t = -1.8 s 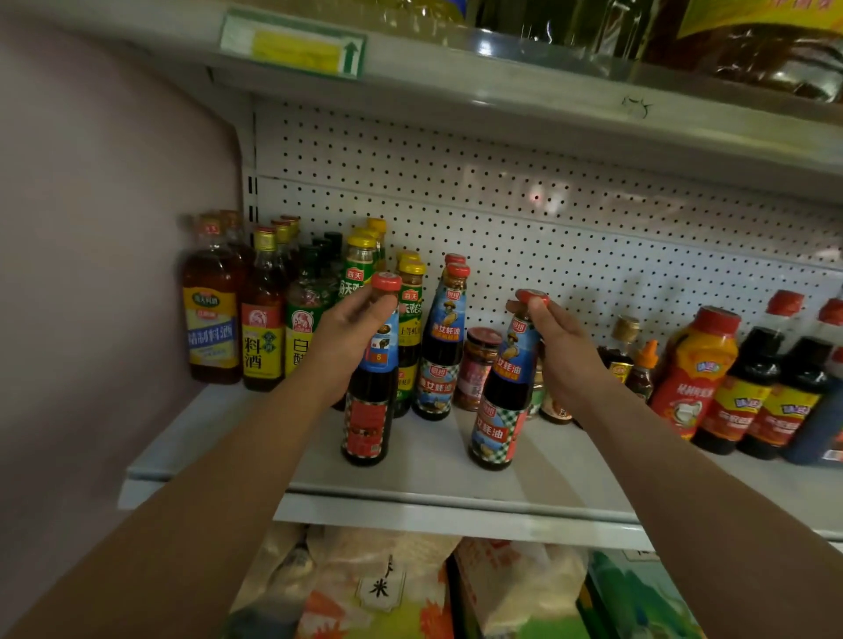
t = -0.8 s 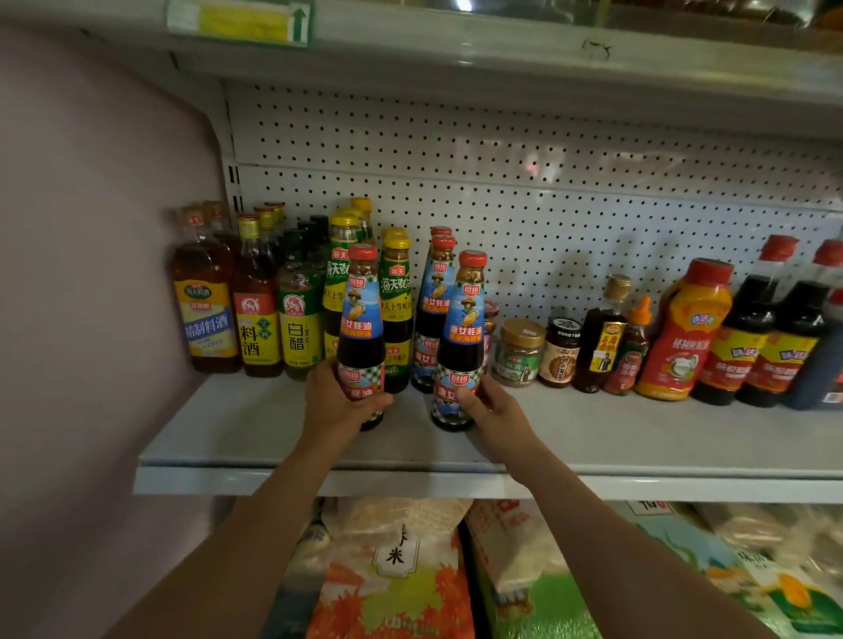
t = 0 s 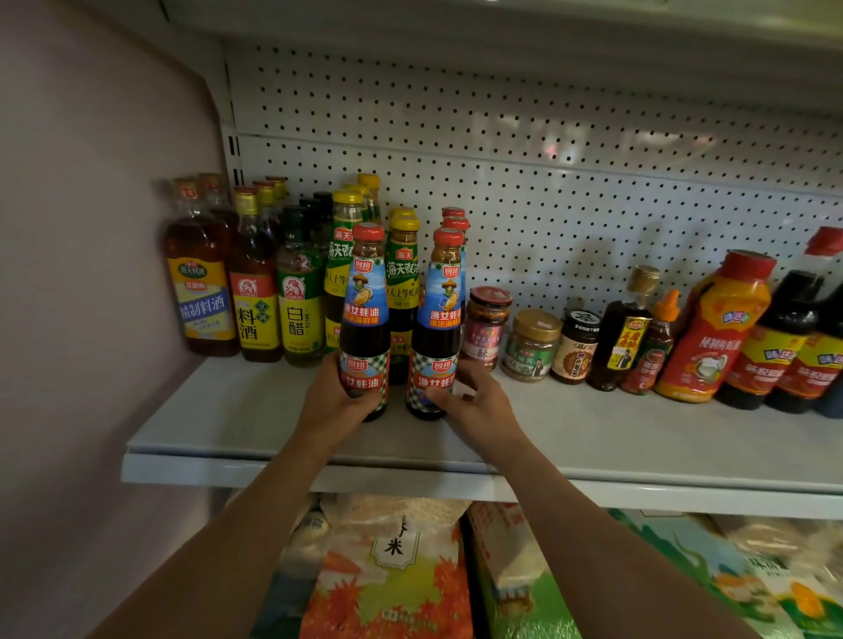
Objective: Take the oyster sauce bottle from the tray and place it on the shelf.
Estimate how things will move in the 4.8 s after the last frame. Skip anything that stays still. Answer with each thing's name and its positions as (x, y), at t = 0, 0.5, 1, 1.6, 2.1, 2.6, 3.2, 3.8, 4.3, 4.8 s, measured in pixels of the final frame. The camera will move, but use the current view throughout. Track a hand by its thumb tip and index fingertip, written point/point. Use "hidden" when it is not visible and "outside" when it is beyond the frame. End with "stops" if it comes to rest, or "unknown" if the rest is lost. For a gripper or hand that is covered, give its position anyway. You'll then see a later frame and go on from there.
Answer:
oyster sauce bottle with blue label and red cap: (365, 323) (360, 322) (351, 322) (459, 339) (486, 344) (489, 341) (479, 328) (468, 315) (460, 306) (466, 300)
oyster sauce bottle with blue label and red cap: (437, 325) (439, 318) (434, 306) (452, 225) stops
left hand: (384, 391)/(359, 351) (384, 391)/(358, 352) (386, 389)/(359, 352) (467, 405)/(438, 358) (466, 325)/(431, 255) (469, 338)/(473, 232) (455, 330)/(457, 224) (456, 318)/(455, 219) (452, 306)/(453, 212) (445, 344)/(409, 319)
right hand: (425, 387)/(445, 364) (430, 377)/(448, 357) (431, 363)/(445, 343) (481, 367)/(470, 362) (456, 385)/(459, 366) (442, 400)/(458, 369) (439, 394)/(458, 368) (440, 377)/(459, 356) (438, 369)/(457, 348) (448, 350)/(465, 352)

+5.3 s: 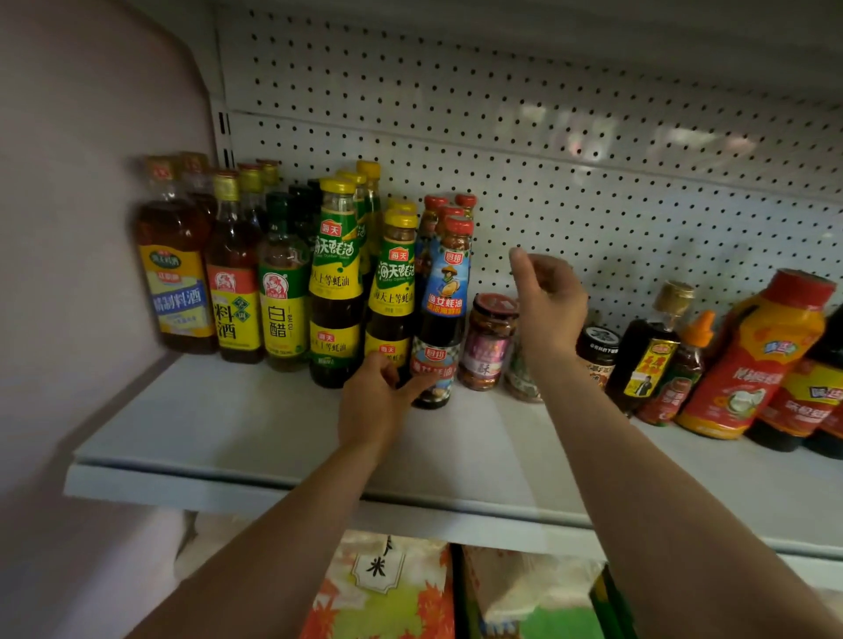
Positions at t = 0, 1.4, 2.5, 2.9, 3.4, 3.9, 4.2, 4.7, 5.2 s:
oyster sauce bottle with blue label and red cap: (427, 246) (427, 246) (427, 246) (427, 246) (427, 246) (426, 196) (429, 201) (427, 203) (435, 221)
oyster sauce bottle with blue label and red cap: (466, 207) (541, 222) (449, 347) stops
left hand: (431, 373)/(395, 380) (427, 374)/(393, 384) (454, 420)/(432, 370) (455, 417)/(433, 370) (464, 420)/(435, 361) (460, 418)/(432, 358) (457, 421)/(436, 363) (460, 418)/(434, 366) (455, 415)/(434, 371)
right hand: (515, 253)/(517, 263) (585, 118)/(587, 121) (461, 242)/(462, 241) (513, 183)/(506, 202) (440, 174)/(448, 184) (426, 199)/(426, 209) (438, 194)/(442, 203) (430, 200)/(432, 208) (506, 191)/(507, 190)

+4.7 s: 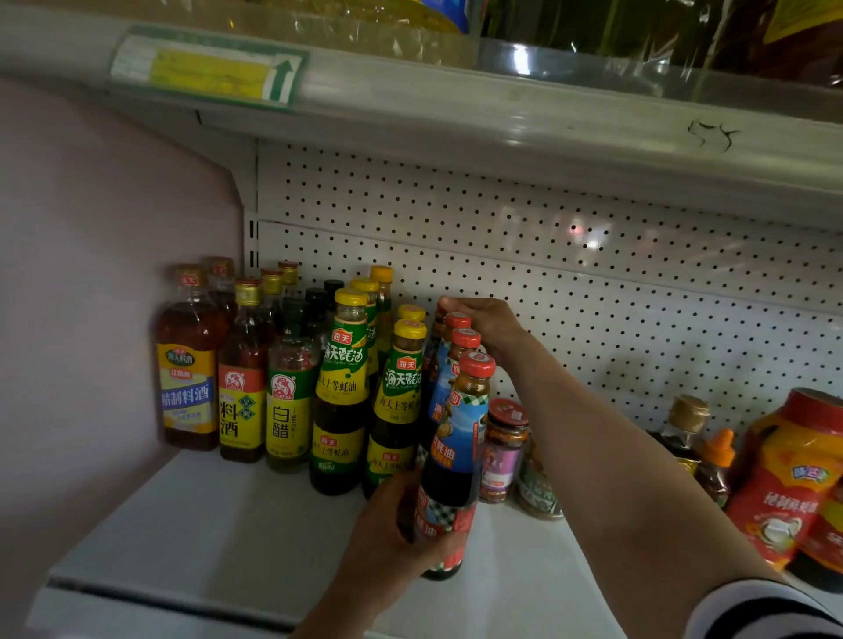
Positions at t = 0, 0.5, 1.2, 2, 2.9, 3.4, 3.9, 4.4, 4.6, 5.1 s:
oyster sauce bottle with blue label and red cap: (435, 336) (437, 372) stops
oyster sauce bottle with blue label and red cap: (454, 468) (456, 462) (450, 463) (447, 454) (446, 460) (446, 452) (444, 443) (441, 436) stops
left hand: (465, 546)/(439, 478) (460, 539)/(438, 485) (439, 534)/(441, 500) (440, 520)/(416, 480) (464, 449)/(475, 344) (467, 441)/(463, 337) (465, 429)/(460, 329) (461, 422)/(456, 324) (464, 419)/(455, 322) (466, 413)/(458, 317)
right hand: (438, 304)/(440, 309) (512, 304)/(512, 300) (455, 528)/(454, 499) (443, 529)/(451, 500) (436, 534)/(455, 496) (437, 520)/(457, 492) (437, 509)/(455, 482) (436, 501)/(455, 473) (437, 497)/(454, 469) (434, 495)/(452, 466)

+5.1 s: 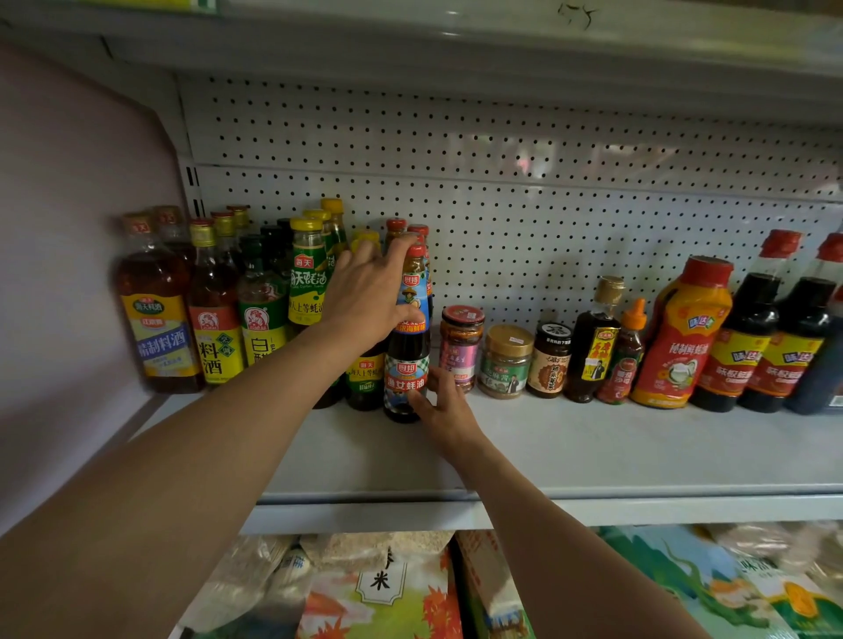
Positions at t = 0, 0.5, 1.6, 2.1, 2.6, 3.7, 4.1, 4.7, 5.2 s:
oyster sauce bottle with blue label and red cap: hidden hidden hidden hidden hidden (420, 237) (402, 230) stops
sauce jar with purple label and red lid: (460, 348) (460, 348) (448, 361) (450, 361) (458, 360) stops
left hand: (425, 313)/(407, 229) (405, 386)/(353, 332) (400, 418)/(377, 401) (402, 419)/(375, 406) (400, 421)/(370, 407) (391, 404)/(378, 409) (395, 404)/(383, 406) (395, 406)/(382, 409) (429, 436)/(391, 407)
right hand: (409, 390)/(422, 367) (436, 368)/(442, 365) (442, 313)/(457, 308) (449, 325)/(471, 314) (462, 318)/(467, 314) (434, 252)/(438, 313) (424, 255)/(424, 316) (444, 254)/(436, 297) (540, 407)/(532, 347)

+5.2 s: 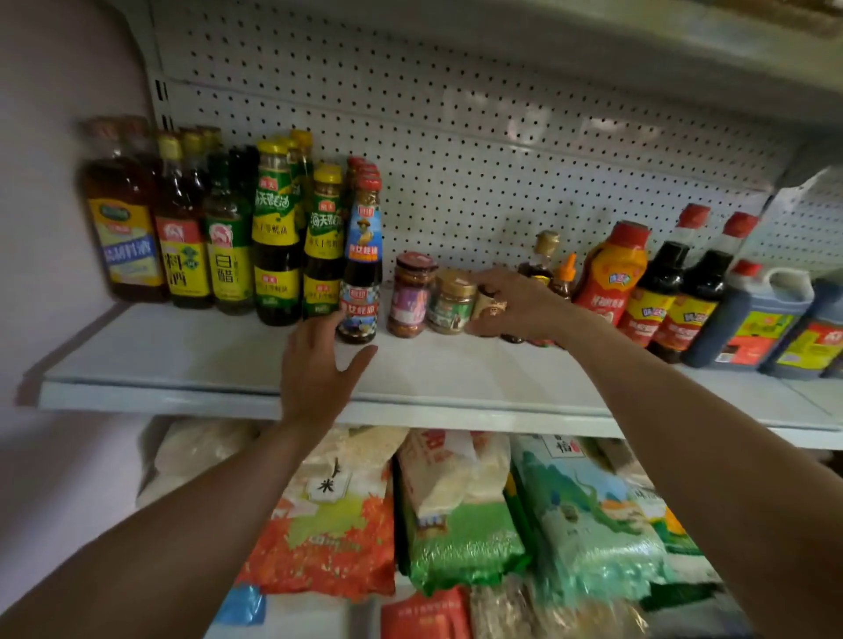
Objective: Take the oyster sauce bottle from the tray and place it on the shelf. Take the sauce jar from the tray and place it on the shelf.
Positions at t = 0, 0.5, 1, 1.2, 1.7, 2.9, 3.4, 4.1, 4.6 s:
sauce jar with purple label and red lid: hidden outside outside outside outside outside outside (426, 394) (410, 336)
sauce jar with purple label and red lid: hidden outside outside outside outside outside outside (557, 379) (524, 349)
left hand: (368, 345)/(340, 322) (419, 553)/(386, 501) outside outside outside outside outside (462, 406)/(438, 375) (430, 359)/(405, 321)
right hand: (465, 328)/(468, 281) (483, 516)/(474, 449) outside outside outside outside outside (546, 397)/(542, 376) (497, 362)/(527, 345)

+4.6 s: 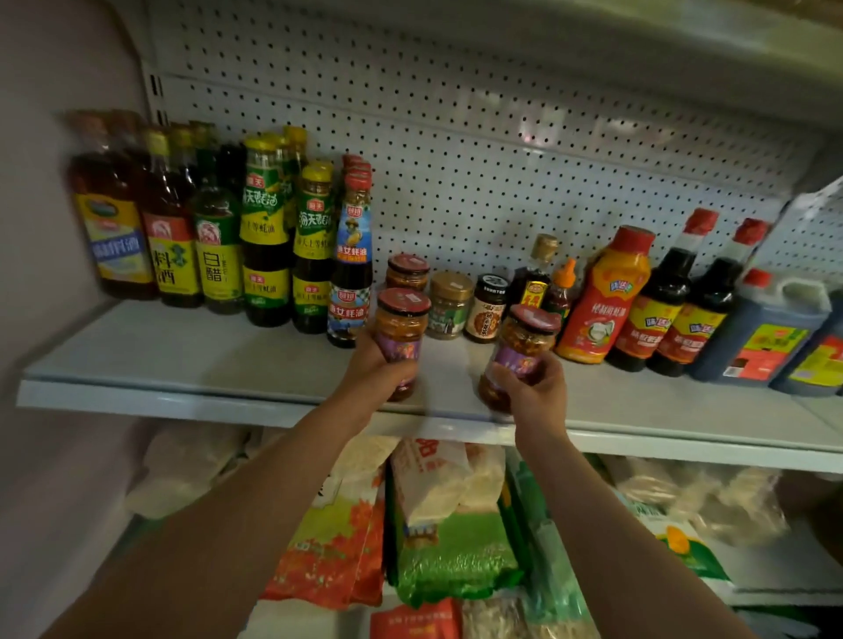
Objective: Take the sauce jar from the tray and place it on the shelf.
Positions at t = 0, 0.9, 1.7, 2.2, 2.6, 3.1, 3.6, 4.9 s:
sauce jar with purple label and red lid: (407, 277) (407, 277) (407, 277) (407, 277) (407, 277) (413, 293) (409, 294) (403, 267)
sauce jar with purple label and red lid: (398, 343) (380, 324) (380, 324) (381, 325) (380, 325) (380, 324) (381, 325) (403, 317)
sauce jar with purple label and red lid: (518, 358) (490, 316) (468, 316) stops
left hand: (418, 366)/(394, 326) (395, 349)/(372, 321) (393, 351)/(370, 324) (394, 349)/(371, 322) (395, 349)/(369, 321) (391, 348)/(371, 319) (392, 349)/(368, 322) (407, 337)/(383, 324)
right hand: (488, 372)/(521, 355) (483, 315)/(478, 300) (459, 340)/(473, 318) (470, 331)/(482, 319) (430, 302)/(422, 297) (425, 304)/(410, 303) (434, 302)/(422, 299) (462, 338)/(484, 315)

